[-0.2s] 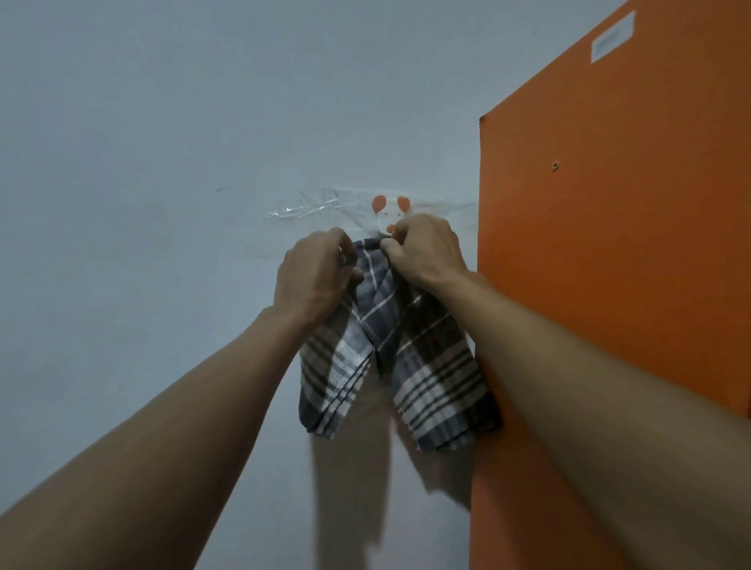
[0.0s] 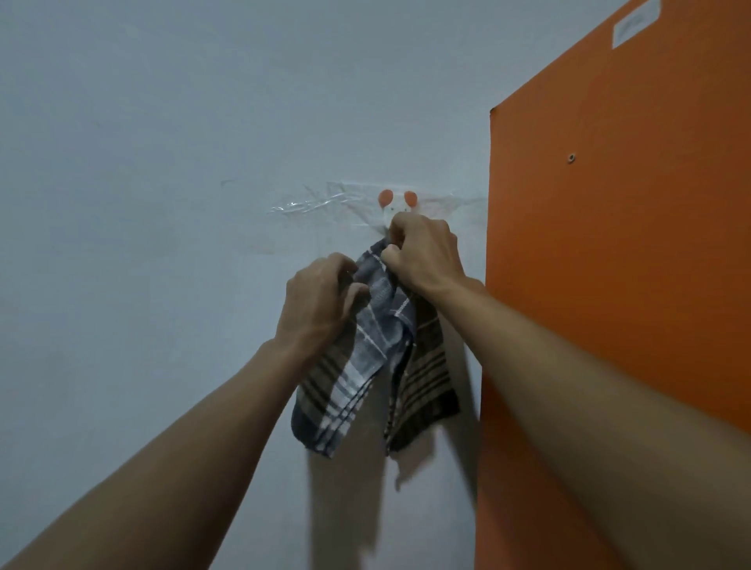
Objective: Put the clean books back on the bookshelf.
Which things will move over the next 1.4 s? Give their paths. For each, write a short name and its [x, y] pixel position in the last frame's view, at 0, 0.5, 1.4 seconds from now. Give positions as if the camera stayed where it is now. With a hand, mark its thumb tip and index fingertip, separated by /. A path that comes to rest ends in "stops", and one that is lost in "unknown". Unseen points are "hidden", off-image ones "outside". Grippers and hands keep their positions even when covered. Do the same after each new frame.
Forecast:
gray plaid cloth: [378, 335] [405, 351] [401, 345]
left hand: [366, 284]/[353, 271] [387, 300]/[373, 300] [356, 279]/[345, 283]
right hand: [396, 248]/[394, 248] [389, 248]/[392, 248] [432, 235]/[423, 222]

